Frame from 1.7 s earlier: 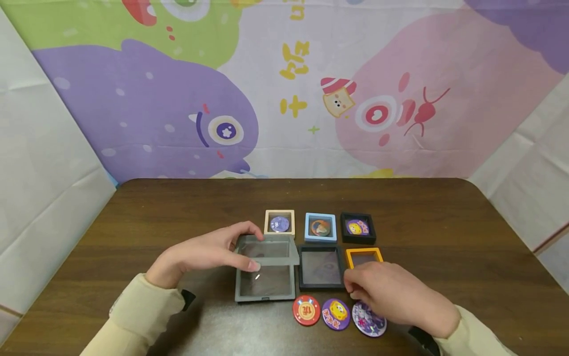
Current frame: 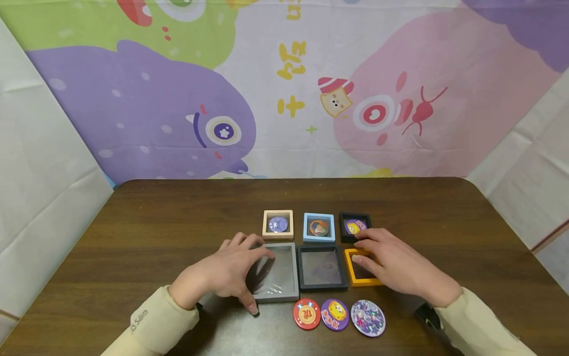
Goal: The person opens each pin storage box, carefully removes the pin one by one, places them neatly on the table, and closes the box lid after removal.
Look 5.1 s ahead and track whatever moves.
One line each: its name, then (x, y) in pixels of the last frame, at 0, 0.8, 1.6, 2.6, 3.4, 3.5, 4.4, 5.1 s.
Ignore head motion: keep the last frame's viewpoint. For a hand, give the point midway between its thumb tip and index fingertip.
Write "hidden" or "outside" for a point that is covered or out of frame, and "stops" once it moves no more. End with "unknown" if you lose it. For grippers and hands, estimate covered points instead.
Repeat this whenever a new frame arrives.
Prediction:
small black pin box: (357, 227) (361, 231) (356, 226) (314, 275) (317, 279) (317, 278) (318, 280) (318, 275)
purple pin with yellow tiger: (356, 227) (360, 231) (356, 226) (314, 275) (317, 282) (317, 283) (318, 286) (315, 279)
left hand: (265, 277) (264, 277) (278, 258) (309, 270) (309, 269) (309, 270) (307, 270) (306, 266)
right hand: (349, 249) (352, 248) (344, 253) (315, 312) (328, 281) (329, 279) (333, 267) (311, 286)

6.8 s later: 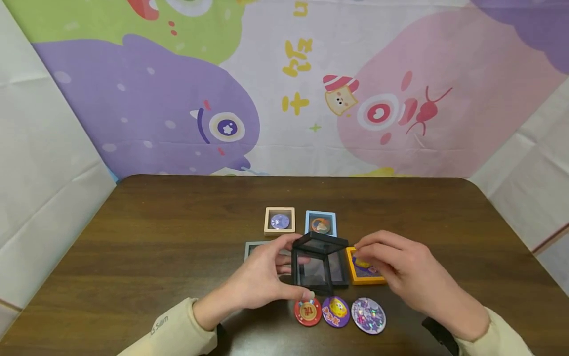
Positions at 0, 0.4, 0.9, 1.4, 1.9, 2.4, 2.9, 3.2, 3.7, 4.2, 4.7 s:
small black pin box: (315, 266) (315, 267) (315, 266) (313, 265) (319, 268) (321, 271) (322, 271) (324, 271) (319, 267) (339, 242) (365, 222)
purple pin with yellow tiger: (365, 262) (390, 304) (395, 311) (401, 321) (402, 329) stops
left hand: (305, 259) (305, 260) (305, 259) (304, 257) (307, 261) (309, 262) (309, 264) (308, 261) (307, 261) (305, 244) (308, 257)
right hand: (352, 260) (369, 288) (376, 298) (373, 299) (356, 267) (334, 276) (334, 281) (335, 280) (334, 283) (345, 261) (362, 245)

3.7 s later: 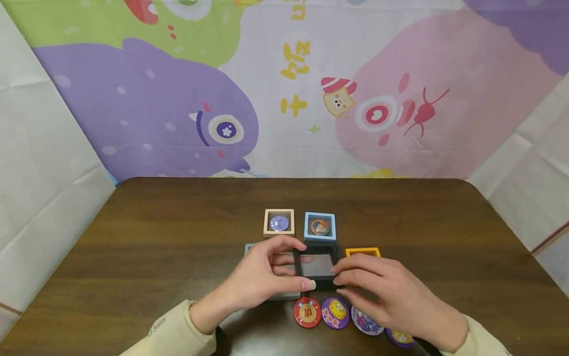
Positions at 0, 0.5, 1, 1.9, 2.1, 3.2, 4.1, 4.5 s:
small black pin box: (317, 267) (338, 242) (364, 223) (357, 226) stops
left hand: (306, 262) (303, 245) (306, 258) (306, 303) (300, 300) (297, 305) (301, 301) (301, 274)
right hand: (332, 284) (344, 262) (361, 246) (357, 255) (356, 254) (322, 241) (327, 244) (329, 243)

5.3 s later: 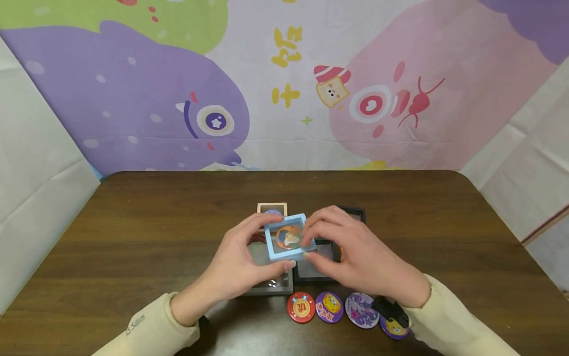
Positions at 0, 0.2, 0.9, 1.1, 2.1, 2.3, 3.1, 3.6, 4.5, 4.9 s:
light blue pin box: (289, 237) (288, 236) (288, 238) (289, 239) (283, 248) (283, 248) (286, 254) (285, 250) (286, 253) (289, 254)
orange and blue illustrated pin: (288, 237) (287, 235) (287, 237) (288, 238) (284, 252) (284, 252) (291, 259) (331, 261) (387, 295) (387, 294)
left hand: (286, 238) (283, 235) (284, 238) (285, 241) (275, 225) (272, 225) (277, 230) (275, 229) (275, 229) (279, 233)
right hand: (299, 250) (290, 236) (293, 238) (292, 237) (290, 236) (291, 226) (285, 259) (330, 255) (372, 281) (369, 270)

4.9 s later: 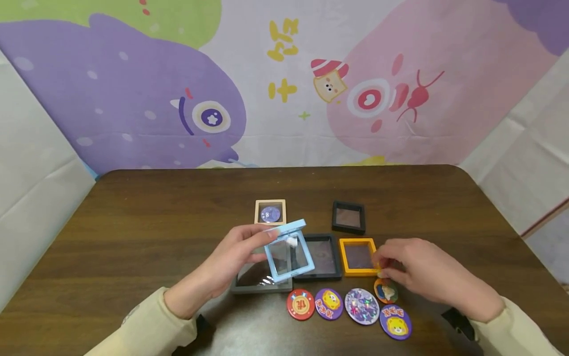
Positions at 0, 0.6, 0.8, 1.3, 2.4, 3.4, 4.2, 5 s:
light blue pin box: (288, 252) (297, 250) (296, 248) (299, 248) (305, 230) (306, 215) stops
left hand: (277, 231) (290, 246) (290, 246) (292, 248) (285, 231) (280, 232) (260, 210) (263, 220)
right hand: (369, 267) (306, 255) (302, 256) (306, 257) (314, 253) (308, 239) (328, 223) (331, 227)

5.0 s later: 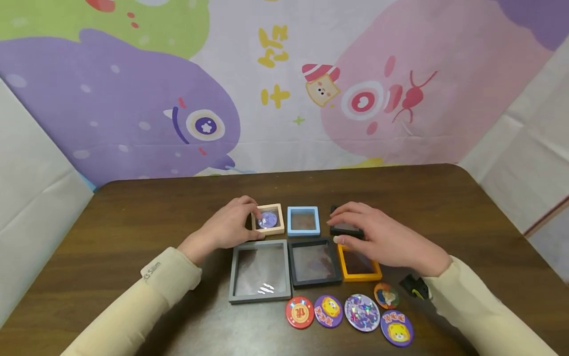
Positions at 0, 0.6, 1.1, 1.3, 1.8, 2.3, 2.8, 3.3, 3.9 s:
beige pin box with lavender pin: (268, 220) (304, 230) (311, 234) (311, 235) (310, 244) (307, 235) stops
left hand: (260, 226) (291, 234) (297, 244) (298, 245) (312, 257) (311, 250) (298, 243) (296, 242) (302, 234)
right hand: (327, 232) (314, 228) (311, 230) (311, 229) (316, 224) (314, 222) (313, 238) (307, 238) (320, 220)

